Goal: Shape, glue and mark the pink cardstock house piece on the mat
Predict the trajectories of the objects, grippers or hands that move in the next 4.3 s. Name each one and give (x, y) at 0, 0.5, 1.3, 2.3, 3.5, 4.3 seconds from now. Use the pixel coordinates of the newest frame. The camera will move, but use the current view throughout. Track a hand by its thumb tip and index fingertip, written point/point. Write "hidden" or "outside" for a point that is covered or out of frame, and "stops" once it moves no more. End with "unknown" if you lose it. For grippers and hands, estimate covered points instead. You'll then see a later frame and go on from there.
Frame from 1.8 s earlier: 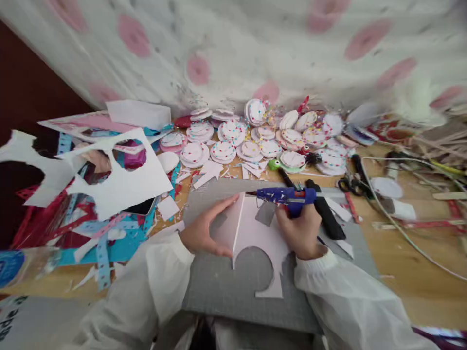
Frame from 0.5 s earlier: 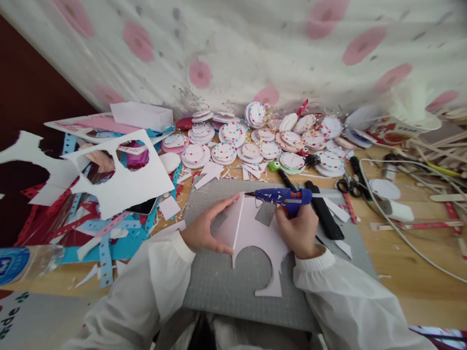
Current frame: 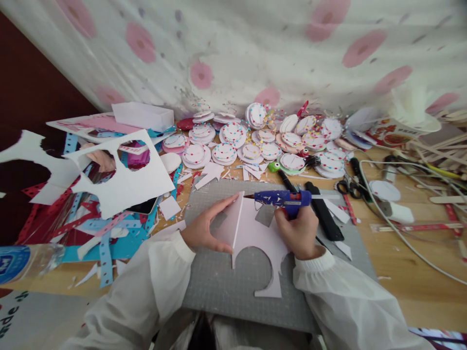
blue hot glue gun: (287, 199) (286, 202) (285, 206) (283, 211) (283, 222) (283, 226)
right hand: (281, 207)/(288, 210) (280, 210)/(287, 214) (280, 213)/(286, 215) (279, 216)/(282, 218) (278, 222)/(279, 218) (278, 226)/(279, 223)

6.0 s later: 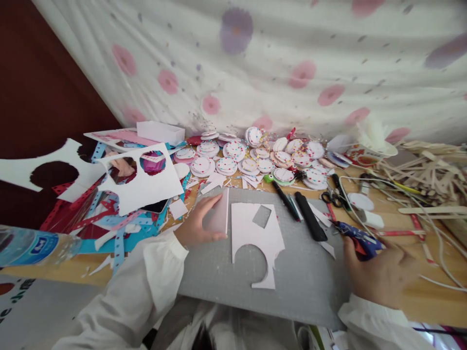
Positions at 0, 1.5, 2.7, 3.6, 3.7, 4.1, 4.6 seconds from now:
large pink cardstock with window and round cutouts: (255, 235) (252, 222) (248, 223) stops

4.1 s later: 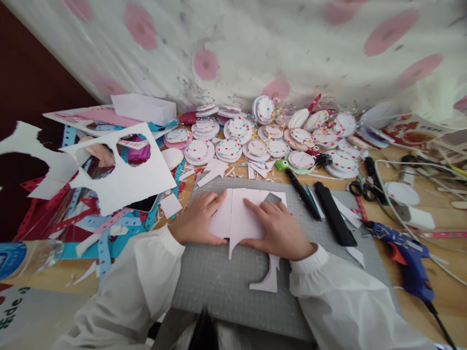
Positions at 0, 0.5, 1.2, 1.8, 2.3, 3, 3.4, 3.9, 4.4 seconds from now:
large pink cardstock with window and round cutouts: (255, 228) (255, 229) (253, 229) (253, 229) (254, 226) (255, 221) (264, 195) (255, 200) (251, 198)
small pointed pink cardstock piece: (222, 218) (222, 218) (220, 219) (219, 219) (219, 218) (221, 210) (228, 191) (213, 199) (211, 200)
left hand: (226, 242)/(230, 191) (226, 242)/(229, 192) (225, 241)/(230, 192) (225, 241)/(231, 191) (224, 240)/(229, 192) (224, 236)/(224, 184) (197, 188)/(213, 180) (191, 181)/(222, 185) (210, 207)/(208, 195)

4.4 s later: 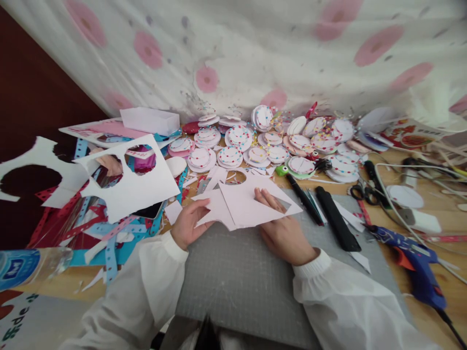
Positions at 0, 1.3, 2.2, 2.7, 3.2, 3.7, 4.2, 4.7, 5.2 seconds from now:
large pink cardstock with window and round cutouts: (253, 203) (257, 219) (258, 226) (258, 227) (257, 228) (257, 229) (256, 228) (263, 204) (245, 249)
small pointed pink cardstock piece: (215, 206) hidden (217, 225) (216, 227) (216, 227) (215, 229) (214, 227) (230, 180) (250, 200)
right hand: (265, 221)/(248, 210) (289, 202)/(277, 199) (268, 212)/(271, 213) (268, 213)/(270, 213) (266, 214)/(268, 214) (266, 214)/(267, 212) (265, 213)/(267, 212) (282, 201)/(280, 191) (297, 198)/(278, 216)

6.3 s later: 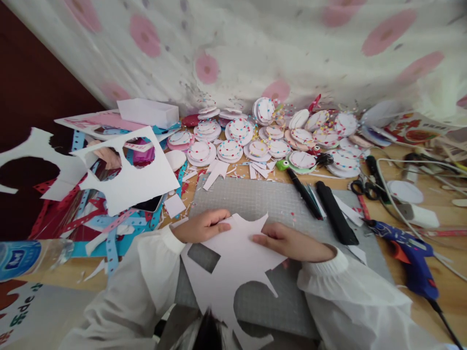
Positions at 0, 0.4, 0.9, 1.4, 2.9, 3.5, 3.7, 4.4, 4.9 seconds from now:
large pink cardstock with window and round cutouts: (232, 269) (230, 270) (228, 272) (227, 272) (229, 271) (225, 276) (224, 274) (229, 267) (230, 268)
left hand: (234, 226)/(227, 231) (234, 226)/(225, 230) (233, 228)/(226, 230) (232, 227)/(226, 231) (226, 222)/(230, 223) (222, 228)/(228, 231) (226, 227)/(228, 231) (235, 226)/(226, 231) (234, 225)/(233, 227)
right hand: (250, 238)/(255, 251) (251, 242)/(259, 254) (250, 245)/(263, 258) (252, 246)/(263, 259) (248, 235)/(252, 254) (246, 241)/(248, 256) (247, 241)/(251, 256) (248, 239)/(259, 254) (251, 234)/(257, 248)

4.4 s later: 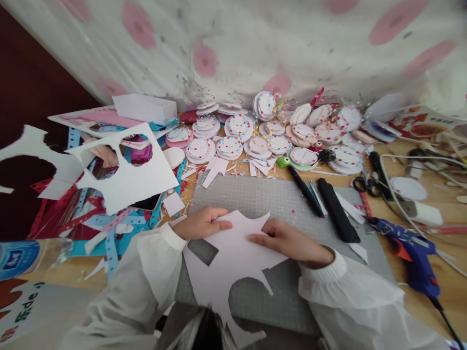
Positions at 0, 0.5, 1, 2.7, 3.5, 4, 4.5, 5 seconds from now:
large pink cardstock with window and round cutouts: (228, 266) (229, 267) (237, 235) (246, 239) (261, 256) (259, 251) (261, 246) (270, 235)
small pointed pink cardstock piece: (261, 241) (263, 242) (246, 194) (204, 257) (216, 243) (221, 236) (225, 228) (239, 205)
left hand: (234, 225)/(225, 230) (234, 224)/(233, 226) (219, 198)/(222, 187) (214, 220)/(221, 210) unknown
right hand: (248, 239)/(259, 253) (251, 233)/(257, 246) (255, 220)/(254, 217) (278, 197)/(270, 193) (250, 217)/(251, 212) (249, 217)/(249, 204) (256, 211)/(258, 202) (270, 199)/(277, 190)

